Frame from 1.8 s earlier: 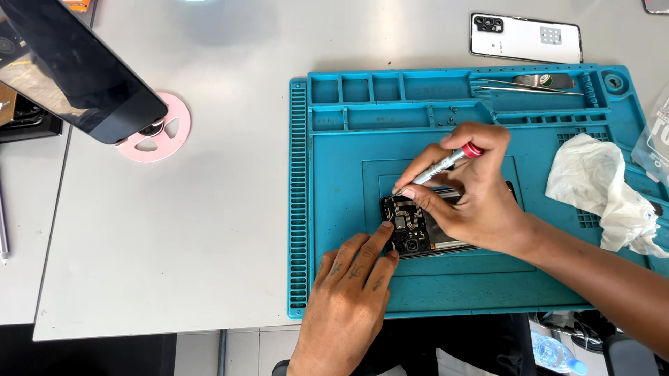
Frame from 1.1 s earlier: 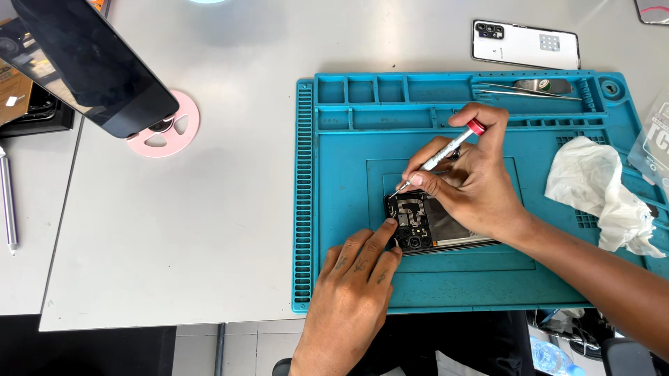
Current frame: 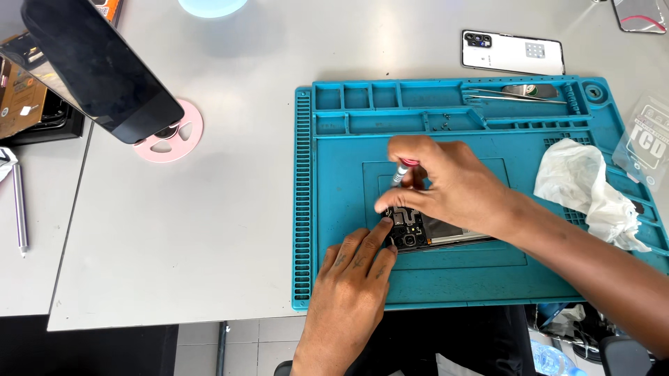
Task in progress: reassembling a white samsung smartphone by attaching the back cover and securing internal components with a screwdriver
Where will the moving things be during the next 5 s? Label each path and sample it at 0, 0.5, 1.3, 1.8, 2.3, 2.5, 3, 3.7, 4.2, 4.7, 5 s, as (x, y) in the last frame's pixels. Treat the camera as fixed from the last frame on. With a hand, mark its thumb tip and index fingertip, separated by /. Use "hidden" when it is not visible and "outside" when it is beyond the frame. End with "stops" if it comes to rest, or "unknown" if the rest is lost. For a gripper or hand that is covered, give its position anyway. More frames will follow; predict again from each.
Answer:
silver precision screwdriver with red cap: (399, 176) (399, 177) (520, 74) (510, 75) (445, 166) (439, 172) (438, 171) (413, 211) (409, 201) (410, 193) (497, 89)
right hand: (383, 204)/(390, 154) (385, 209)/(395, 159) (488, 93)/(539, 42) (474, 95)/(521, 49) (417, 190)/(452, 138) (414, 195)/(441, 149) (415, 194)/(441, 149) (411, 218)/(377, 207) (405, 213)/(389, 183) (403, 212)/(398, 174) (460, 120)/(504, 53)

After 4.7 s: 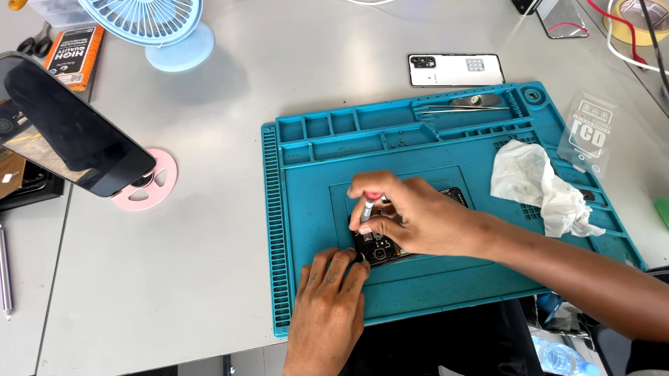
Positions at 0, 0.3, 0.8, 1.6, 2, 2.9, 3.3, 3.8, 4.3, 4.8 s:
silver precision screwdriver with red cap: (367, 210) (429, 109) (430, 102) (398, 177) (393, 183) (393, 187) (386, 227) (385, 219) (390, 176) (409, 137)
left hand: (354, 287)/(365, 269) (355, 285)/(364, 268) (356, 284)/(365, 267) (351, 278)/(363, 265) (356, 278)/(364, 263) (356, 276)/(364, 266) (349, 282)/(363, 269) (351, 279)/(365, 265) (348, 281)/(361, 268) (352, 283)/(357, 282)
right hand: (364, 228)/(352, 194) (405, 138)/(427, 78) (415, 120)/(433, 75) (386, 200)/(395, 148) (382, 205)/(391, 160) (382, 208)/(392, 164) (374, 248)/(383, 227) (376, 261)/(390, 219) (379, 210)/(378, 150) (390, 152)/(402, 140)

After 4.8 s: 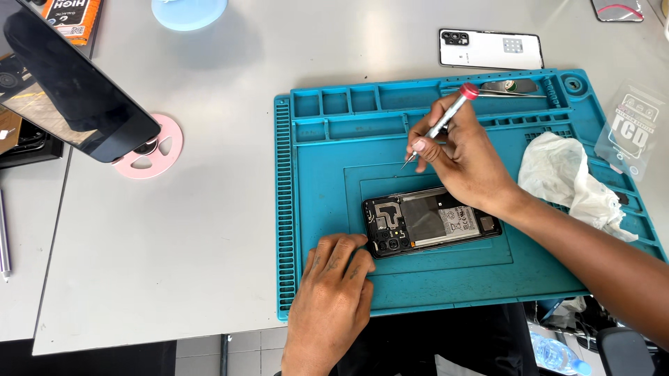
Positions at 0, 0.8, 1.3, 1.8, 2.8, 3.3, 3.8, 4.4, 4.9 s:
silver precision screwdriver with red cap: (440, 124) (403, 188) (400, 188) (387, 238) (472, 90) (466, 85) (407, 186) (404, 197) (405, 200)
left hand: (362, 275)/(367, 274) (360, 272)/(363, 276) (359, 273)/(363, 275) (360, 275)/(364, 275) (360, 274)/(370, 270) (358, 276)/(374, 267) (360, 263)/(370, 263) stops
right hand: (416, 139)/(431, 127) (380, 219)/(399, 151) (378, 218)/(396, 157) (378, 263)/(407, 242) (438, 118)/(475, 64) (443, 103)/(476, 56) (398, 205)/(412, 151) (392, 219)/(405, 174) (393, 220)/(409, 180)

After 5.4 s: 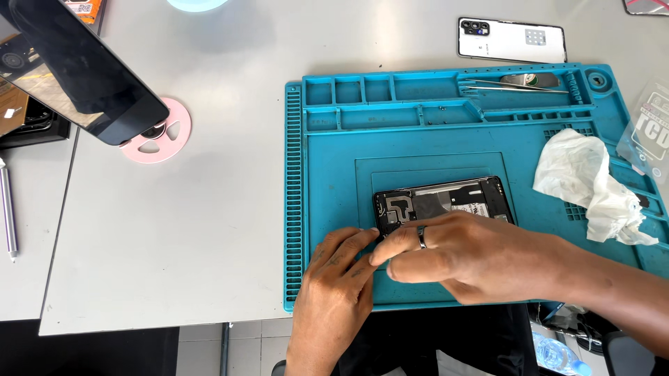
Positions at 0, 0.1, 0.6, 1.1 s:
left hand: (373, 261)/(383, 247) (370, 261)/(382, 254) (367, 263)/(383, 257) (392, 349)/(406, 358)
right hand: (423, 261)/(406, 279) (420, 249)/(386, 262) (393, 261)/(390, 247) (407, 254)/(397, 246)

